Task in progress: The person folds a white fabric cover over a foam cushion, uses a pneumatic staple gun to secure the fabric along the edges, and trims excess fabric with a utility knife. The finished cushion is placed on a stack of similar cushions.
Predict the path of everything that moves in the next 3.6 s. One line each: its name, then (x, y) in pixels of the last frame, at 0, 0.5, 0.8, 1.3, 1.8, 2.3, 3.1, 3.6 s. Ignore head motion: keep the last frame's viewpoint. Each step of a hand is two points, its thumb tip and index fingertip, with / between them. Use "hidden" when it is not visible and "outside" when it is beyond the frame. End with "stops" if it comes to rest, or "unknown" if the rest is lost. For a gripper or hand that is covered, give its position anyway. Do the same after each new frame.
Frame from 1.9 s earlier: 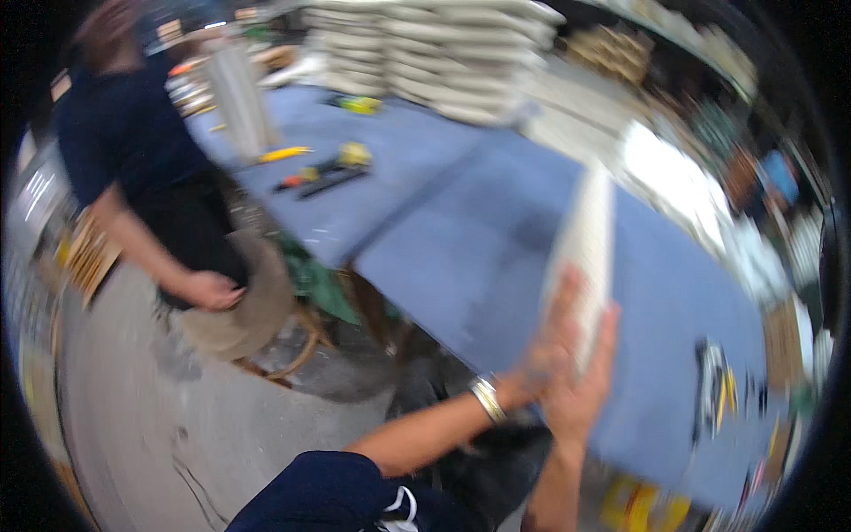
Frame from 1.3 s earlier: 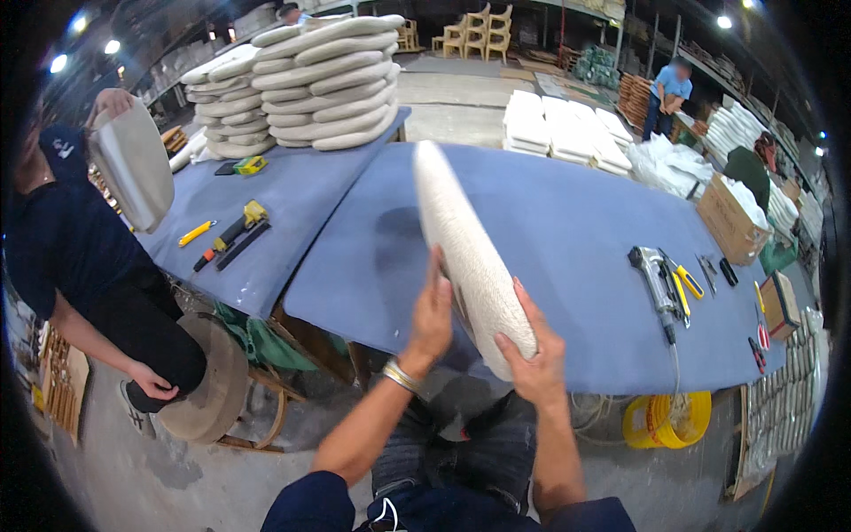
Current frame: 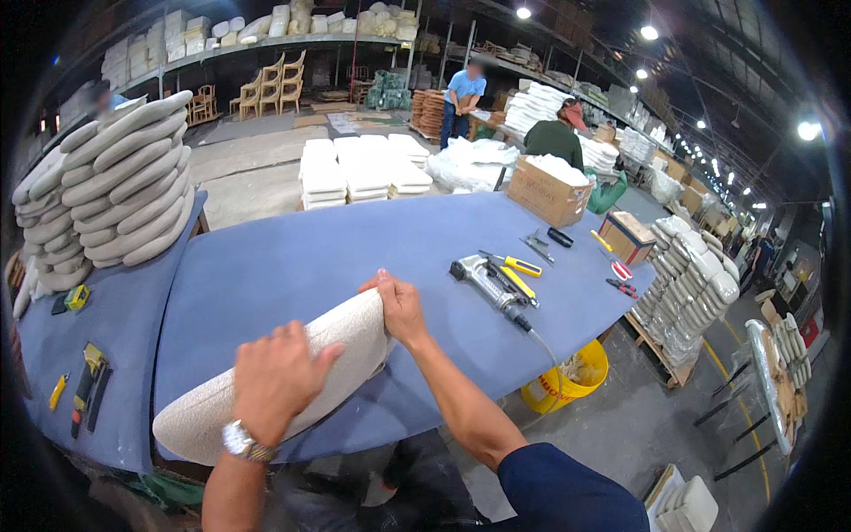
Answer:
off-white fabric-covered cushion: (286, 379) (287, 375) (281, 368) (282, 387) (331, 446) (309, 372) (312, 378) (311, 383)
left hand: (336, 355)/(290, 356) (336, 331)/(297, 316) (250, 357)/(215, 342) (151, 416)/(164, 418) (205, 524)/(212, 497) (192, 422)/(188, 408) (208, 417)/(199, 401) (201, 428)/(197, 406)
right hand: (383, 272)/(366, 292) (330, 276)/(341, 295) (337, 277)/(337, 285) (380, 294)/(368, 301) (437, 376)/(423, 355) (416, 324)/(423, 299) (406, 322)/(415, 306) (358, 301)/(367, 299)

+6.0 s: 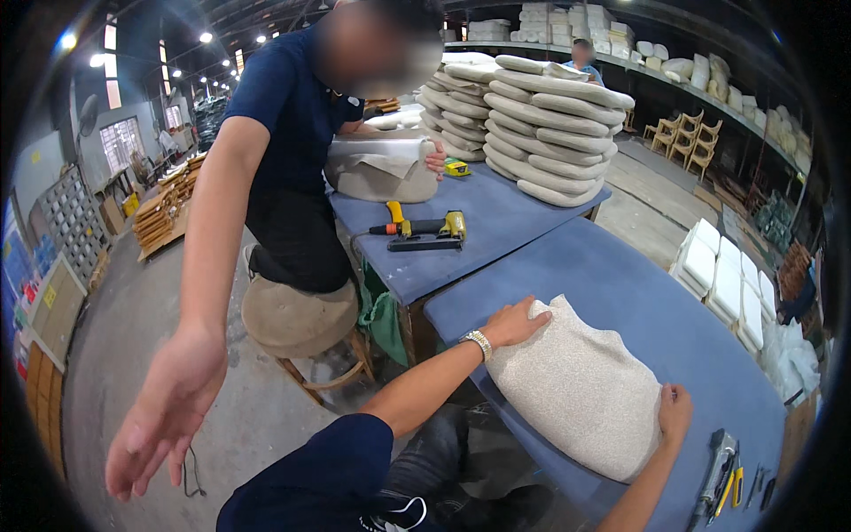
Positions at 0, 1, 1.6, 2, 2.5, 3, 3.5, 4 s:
left hand: (550, 316)/(530, 297) (549, 314)/(530, 297) (549, 320)/(532, 306) (551, 315)/(531, 297) (555, 313)/(535, 296) (549, 317)/(534, 297) (515, 320)/(504, 300) (519, 328)/(491, 330)
right hand: (667, 387)/(671, 390) (667, 387)/(672, 390) (662, 391)/(664, 399) (669, 378)/(673, 392) (671, 380)/(675, 393) (672, 386)/(679, 382) (646, 395)/(652, 393) (629, 418)/(647, 410)

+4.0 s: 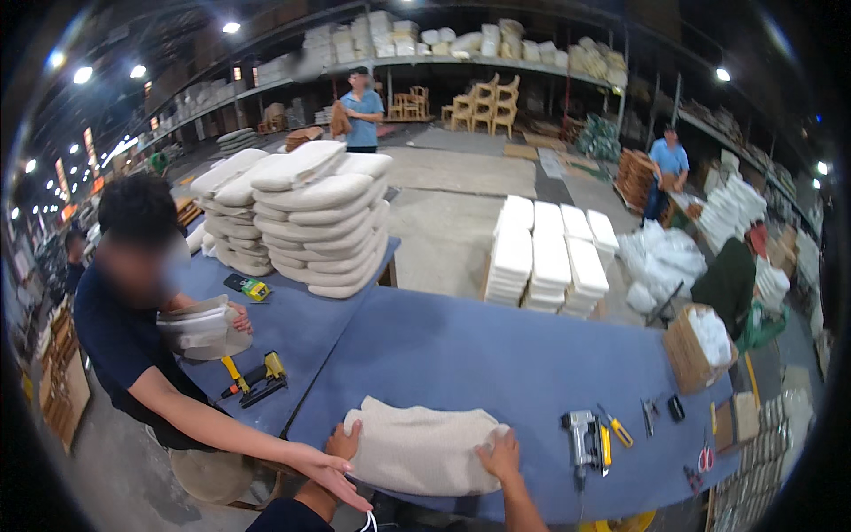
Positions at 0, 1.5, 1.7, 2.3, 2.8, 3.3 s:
off-white fabric-covered cushion: (423, 450) (421, 440) (425, 453) (460, 466) (460, 471) (459, 477)
left hand: (361, 422)/(346, 426) (377, 427)/(361, 430) (364, 428)/(349, 431) (378, 444)/(373, 457) (375, 454)/(372, 466) (374, 462)/(369, 474)
right hand: (476, 445)/(493, 428) (366, 453)/(357, 429) (491, 440)/(497, 428) (536, 455)/(542, 465) (537, 462)/(540, 471) (538, 469)/(539, 478)

